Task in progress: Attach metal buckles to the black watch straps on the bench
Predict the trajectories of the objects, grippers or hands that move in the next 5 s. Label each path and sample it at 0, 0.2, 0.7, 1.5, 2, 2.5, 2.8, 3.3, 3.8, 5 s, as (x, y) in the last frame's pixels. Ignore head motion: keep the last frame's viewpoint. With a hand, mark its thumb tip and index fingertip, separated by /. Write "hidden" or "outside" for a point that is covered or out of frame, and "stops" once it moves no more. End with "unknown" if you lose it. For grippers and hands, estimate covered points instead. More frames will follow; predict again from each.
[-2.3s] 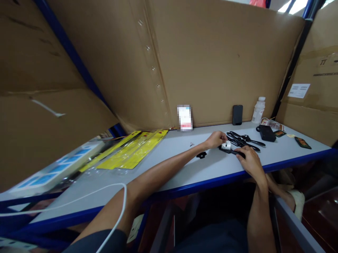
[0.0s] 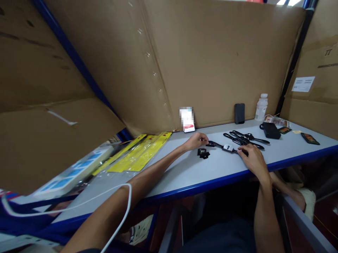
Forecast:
left hand: (208, 143)/(208, 144) (218, 142)/(217, 143) (223, 142)/(224, 141) (205, 155)/(208, 151) (197, 146)/(200, 144) (200, 150)/(203, 151) (201, 148)/(202, 150) (223, 143)/(224, 145) (226, 144)/(227, 147) (230, 145)/(232, 147)

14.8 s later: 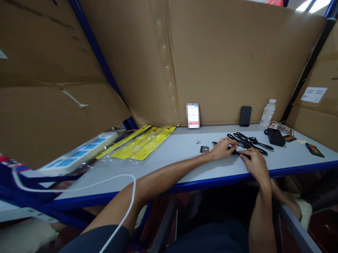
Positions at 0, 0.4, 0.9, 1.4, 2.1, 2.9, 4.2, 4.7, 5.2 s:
left hand: (235, 147)/(239, 147) (229, 142)/(235, 142) (231, 150)/(230, 149) (231, 146)/(231, 146) (229, 146)/(233, 146) (231, 153)/(235, 149) (234, 145)/(234, 144) (236, 149)/(237, 151) (236, 148)/(236, 150)

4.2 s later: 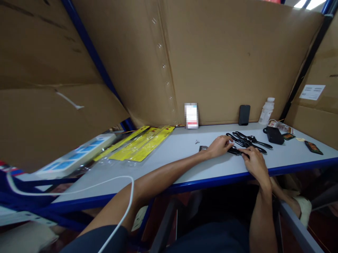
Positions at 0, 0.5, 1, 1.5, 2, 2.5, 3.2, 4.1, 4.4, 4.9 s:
black watch strap: (234, 151) (236, 151) (236, 151) (235, 151) (233, 152) (233, 152) (233, 151) (232, 147) (249, 132) (255, 131)
square metal buckle: (234, 148) hidden hidden hidden hidden hidden hidden (233, 145) (254, 131) hidden
left hand: (233, 145)/(233, 143) (236, 148)/(236, 150) (235, 147)/(235, 149) (236, 147)/(231, 147) (233, 146)/(232, 146) (232, 146)/(232, 147) (229, 145)/(231, 147) (229, 135)/(231, 134) (231, 143)/(235, 143) (236, 153)/(237, 153)
right hand: (244, 153)/(237, 149) (244, 153)/(238, 149) (244, 153)/(238, 149) (243, 153)/(238, 150) (234, 155)/(234, 154) (234, 155)/(234, 153) (235, 155)/(235, 154) (236, 152)/(240, 152) (256, 138)/(260, 139) (263, 135)/(265, 135)

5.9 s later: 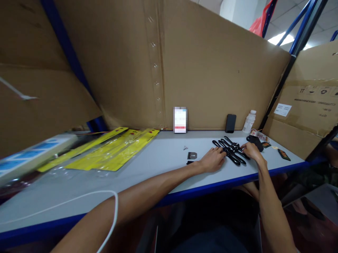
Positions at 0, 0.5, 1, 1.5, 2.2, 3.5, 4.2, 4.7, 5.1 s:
black watch strap: (227, 153) (230, 155) (226, 153) (225, 153) (226, 152) (221, 159) (220, 159) stops
square metal buckle: (192, 155) (192, 155) (192, 155) (190, 156) (189, 142) (222, 154) (220, 157) stops
small black clip: (190, 162) (190, 162) (190, 162) (190, 162) (190, 162) (190, 162) (190, 162) (189, 152) (189, 144)
left hand: (223, 159)/(225, 159) (218, 142)/(221, 145) (194, 158)/(196, 156) (191, 159)/(192, 155) (194, 139)/(190, 139) (219, 150)/(222, 150) (219, 154)/(221, 155) (202, 139)/(207, 138) (188, 144)/(191, 141)
right hand: (245, 151)/(240, 149) (240, 153)/(237, 151) (232, 161)/(228, 157) (233, 159)/(230, 155) (199, 170)/(190, 162) (226, 162)/(223, 158) (227, 161)/(223, 158) (226, 158)/(223, 156) (226, 157)/(223, 157)

